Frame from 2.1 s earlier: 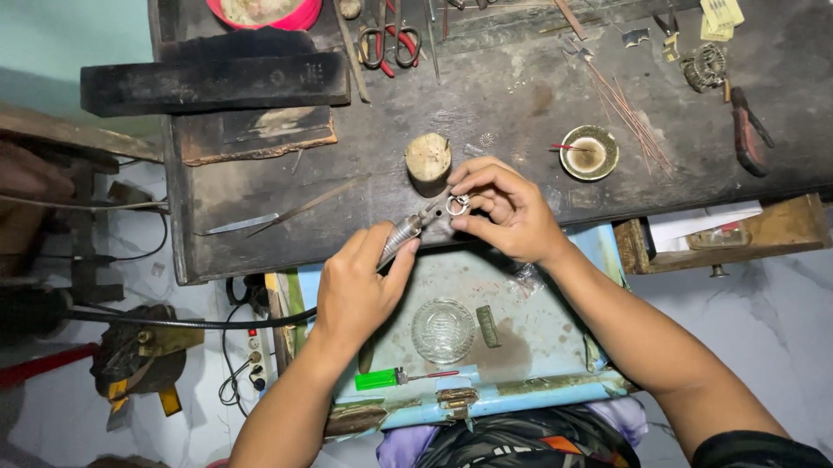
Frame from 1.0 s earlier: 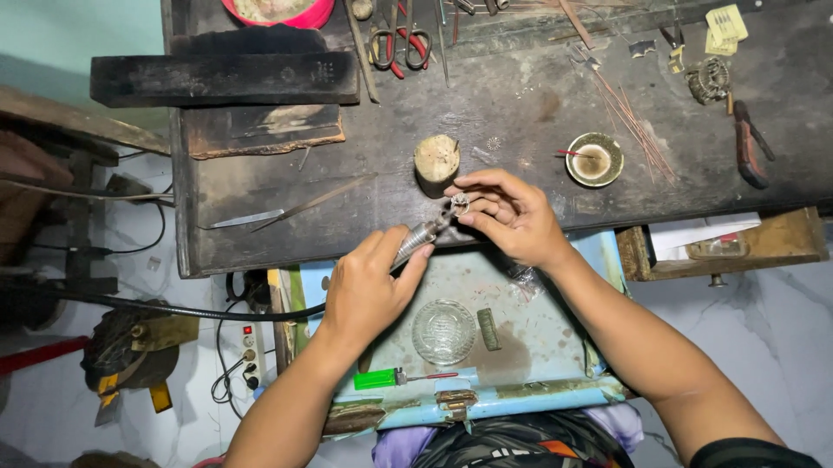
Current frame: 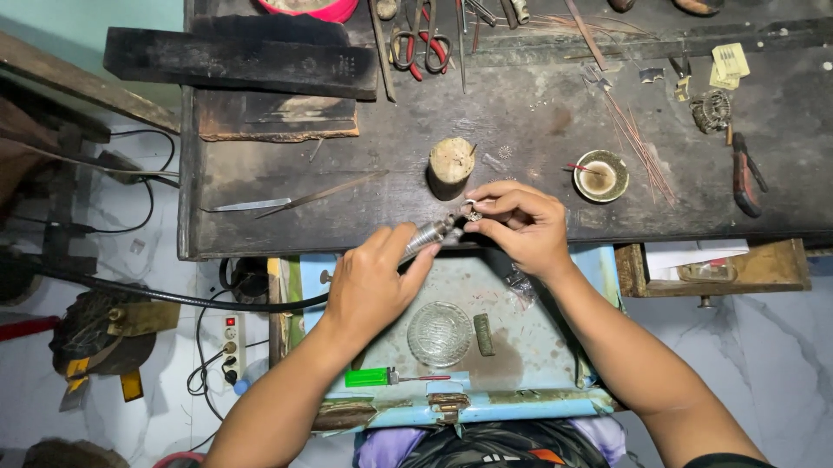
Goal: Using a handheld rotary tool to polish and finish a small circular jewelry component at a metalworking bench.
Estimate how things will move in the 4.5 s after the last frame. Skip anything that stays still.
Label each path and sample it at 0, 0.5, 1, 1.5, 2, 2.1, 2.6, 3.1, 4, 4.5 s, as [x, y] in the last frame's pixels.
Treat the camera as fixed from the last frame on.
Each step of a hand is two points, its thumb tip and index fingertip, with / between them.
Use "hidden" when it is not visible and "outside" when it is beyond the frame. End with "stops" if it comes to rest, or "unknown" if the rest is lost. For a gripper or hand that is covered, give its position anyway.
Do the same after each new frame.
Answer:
right hand: [467, 222]/[478, 208] [468, 220]/[479, 207] [476, 215]/[485, 197] [480, 211]/[484, 198] [475, 215]/[476, 196] [471, 221]/[474, 194] [474, 216]/[481, 182] [476, 209]/[475, 191] [477, 215]/[482, 185] [476, 214]/[483, 192]

